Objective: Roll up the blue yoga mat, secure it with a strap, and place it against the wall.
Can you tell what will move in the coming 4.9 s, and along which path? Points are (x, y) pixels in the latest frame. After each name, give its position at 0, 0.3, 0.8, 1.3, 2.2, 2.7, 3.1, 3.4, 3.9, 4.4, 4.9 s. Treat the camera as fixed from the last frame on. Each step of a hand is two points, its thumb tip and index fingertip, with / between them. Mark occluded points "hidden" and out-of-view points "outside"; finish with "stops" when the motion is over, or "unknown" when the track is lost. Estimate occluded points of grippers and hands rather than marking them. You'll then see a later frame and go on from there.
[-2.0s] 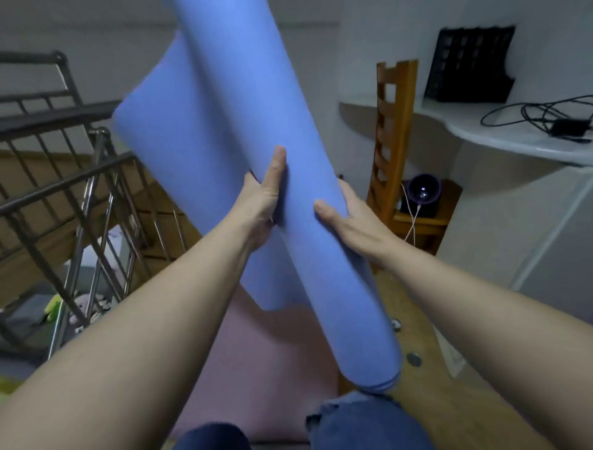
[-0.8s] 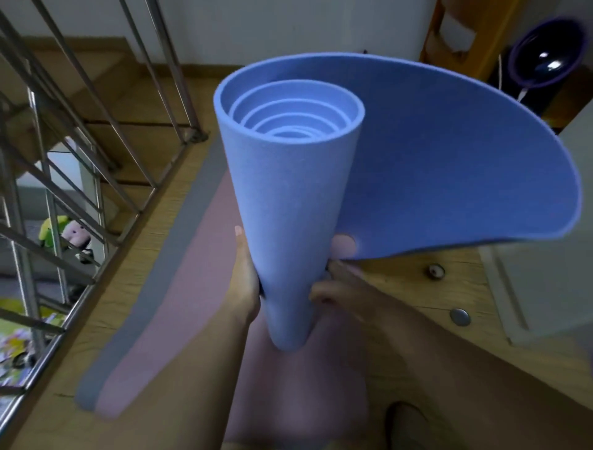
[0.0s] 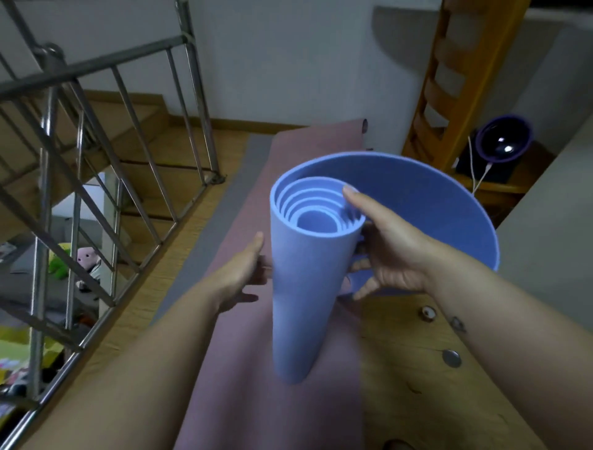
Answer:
blue yoga mat: (308, 283) (314, 311) (309, 329) (292, 335) (296, 327) (307, 311) (303, 296) (304, 305) (306, 294) (306, 312) (279, 326)
left hand: (274, 232)/(290, 258) (288, 196)/(304, 248) (308, 265)/(306, 271) (285, 282)/(285, 283) (302, 256)/(303, 268) (310, 245)/(298, 228) (308, 236)/(314, 220) (313, 213)/(318, 227) (305, 190)/(314, 219) (300, 247)/(318, 227) (253, 248)/(257, 226)
right hand: (341, 198)/(321, 229) (336, 229)/(324, 250) (313, 260)/(308, 267) (296, 278)/(297, 278) (312, 276)/(305, 264) (326, 248)/(330, 223) (312, 235)/(309, 219) (319, 237)/(304, 208) (315, 221)/(312, 201) (325, 220)/(311, 190) (317, 223)/(319, 223)

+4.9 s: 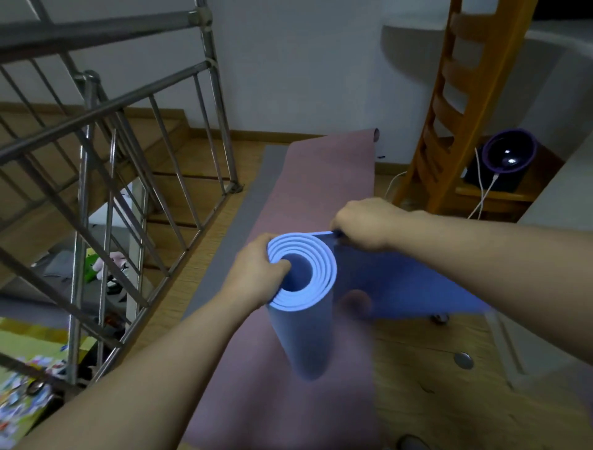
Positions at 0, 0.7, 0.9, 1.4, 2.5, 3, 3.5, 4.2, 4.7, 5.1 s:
blue yoga mat: (305, 322) (273, 233) (270, 255) (338, 317) (505, 420) outside outside outside (556, 423) (554, 432)
left hand: (283, 257)/(286, 240) (256, 150)/(269, 119) (286, 177)/(309, 159) (356, 251)/(372, 236) (477, 351)/(469, 351) (589, 418)/(558, 373) (527, 360)/(529, 389) outside (557, 293)/(564, 322) (542, 300)/(524, 318)
right hand: (334, 236)/(337, 236) (299, 197)/(297, 167) (304, 253)/(310, 201) (356, 301)/(357, 267) (547, 381)/(545, 339) outside outside outside (571, 313)/(572, 322) (557, 349)/(542, 317)

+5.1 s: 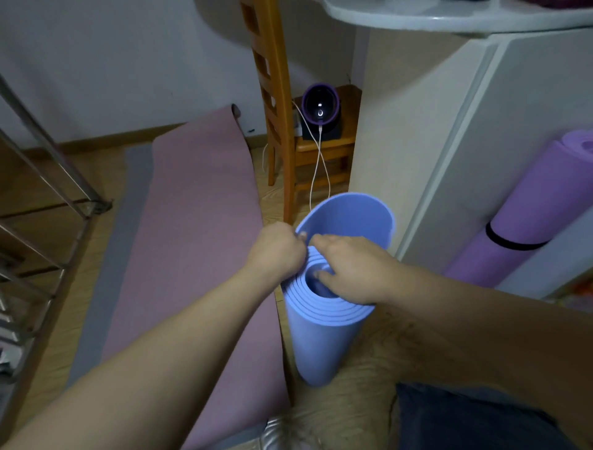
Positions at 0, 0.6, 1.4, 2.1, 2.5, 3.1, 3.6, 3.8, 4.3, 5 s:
blue yoga mat: (322, 329) (331, 342) (329, 377) (330, 372) (329, 362) (322, 355) (316, 342) (315, 341) (322, 340) (349, 370)
left hand: (304, 232)/(299, 251) (344, 271)/(346, 278) (306, 293)/(310, 265) (300, 279)/(299, 252) (303, 269)/(300, 244) (294, 262)/(293, 239) (296, 251)/(295, 231) (295, 249)/(294, 228) (310, 244)/(314, 218) (382, 346)/(352, 293)
right hand: (312, 268)/(306, 246) (321, 285)/(321, 230) (406, 326)/(392, 308) (376, 350)/(327, 318) (361, 322)/(323, 343) (358, 339)/(363, 349) (332, 319)/(338, 323) (324, 322)/(329, 322) (321, 325)/(320, 280) (357, 345)/(369, 300)

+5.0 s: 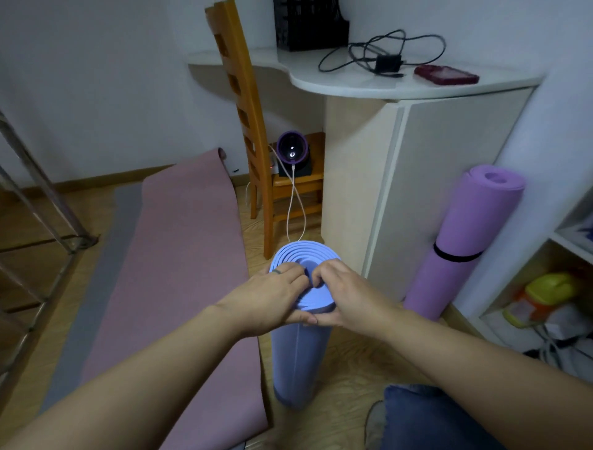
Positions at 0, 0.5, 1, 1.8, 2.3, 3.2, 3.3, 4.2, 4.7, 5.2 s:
blue yoga mat: (300, 339) (411, 264) (541, 179) (582, 158) (560, 156) (310, 305) (295, 323) (293, 354) (287, 359) (291, 354)
black elastic strap: hidden outside outside outside hidden (443, 262) (380, 278) (285, 314) (275, 333) (275, 322)
left hand: (322, 314)/(306, 284) outside/(516, 135) outside outside outside (346, 264)/(322, 239) (320, 290)/(300, 266) (294, 330)/(277, 313) (278, 374)/(263, 328) (267, 366)/(286, 353)
right hand: (305, 317)/(315, 285) (513, 183)/(536, 129) outside outside outside (409, 207)/(394, 213) (376, 236)/(348, 227) (292, 330)/(287, 301) (276, 351)/(273, 321) (283, 339)/(280, 316)

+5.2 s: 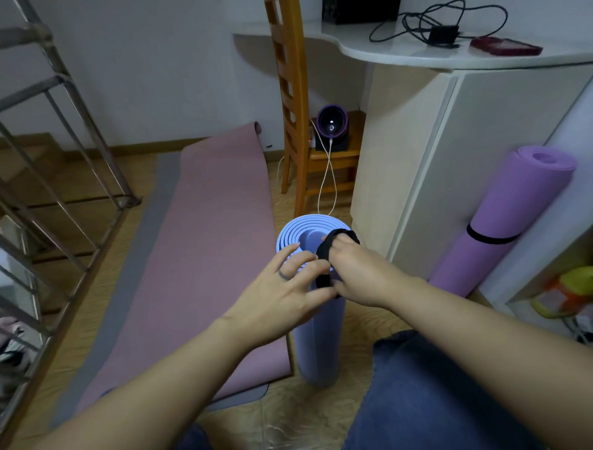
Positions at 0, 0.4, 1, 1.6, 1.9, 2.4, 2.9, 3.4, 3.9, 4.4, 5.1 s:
blue yoga mat: (317, 311) (320, 307) (312, 324) (311, 317) (313, 306) (319, 305) (312, 302) (312, 302) (312, 302) (315, 295) (322, 327)
black elastic strap: (323, 255) (327, 250) (301, 307) (300, 291) (306, 281) (318, 287) (314, 291) (315, 299) (310, 303) (314, 310) (319, 353)
left hand: (315, 290)/(331, 282) (309, 296)/(308, 295) (305, 228)/(312, 237) (299, 218)/(314, 239) (285, 241)/(298, 240) (285, 250)/(291, 259) (278, 269)/(286, 271) (295, 285)/(300, 286) (283, 293)/(289, 294) (282, 211)/(293, 213) (330, 267)/(321, 255)
right hand: (326, 276)/(322, 259) (321, 279)/(318, 258) (316, 308)/(317, 287) (315, 294)/(324, 216) (317, 283)/(346, 218) (353, 268)/(351, 255) (352, 277)/(351, 281) (348, 284)/(346, 292) (343, 283)/(332, 282) (345, 221)/(337, 228) (342, 308)/(339, 268)

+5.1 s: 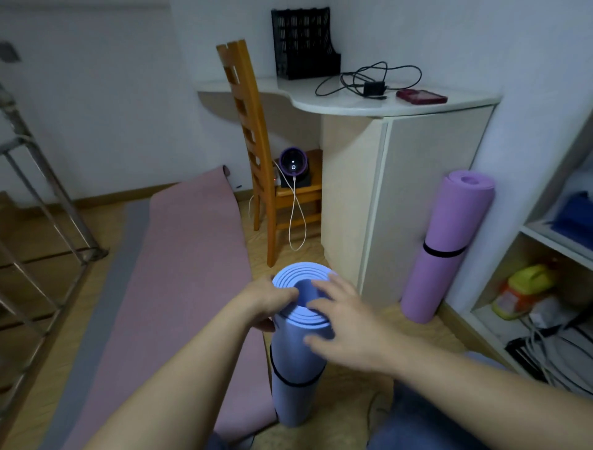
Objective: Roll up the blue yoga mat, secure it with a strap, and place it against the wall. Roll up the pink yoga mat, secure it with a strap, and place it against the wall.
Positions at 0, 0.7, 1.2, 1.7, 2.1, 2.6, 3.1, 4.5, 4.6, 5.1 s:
blue yoga mat: (298, 357) (400, 276) (409, 255) (412, 256) (414, 256) (395, 281) stops
black elastic strap: (296, 383) (409, 287) (415, 256) stops
pink yoga mat: (185, 278) (185, 278) (185, 278) (185, 278) (185, 278) (185, 278) (185, 278) (192, 283) (211, 280) (232, 270)
left hand: (295, 295)/(288, 286) (415, 225)/(402, 191) (419, 205)/(427, 183) (418, 215)/(428, 186) (412, 217)/(415, 191) (305, 259)/(308, 251) (221, 348)/(224, 340) (221, 284)/(209, 250) (222, 250)/(200, 213) (193, 193)/(194, 193)
right hand: (308, 332)/(303, 296) (431, 239)/(422, 213) (446, 211)/(439, 190) (450, 203)/(438, 185) (443, 202)/(434, 183) (324, 277)/(319, 270) (255, 337)/(255, 337) (221, 245)/(206, 223) (218, 207)/(189, 189) (212, 175)/(181, 150)

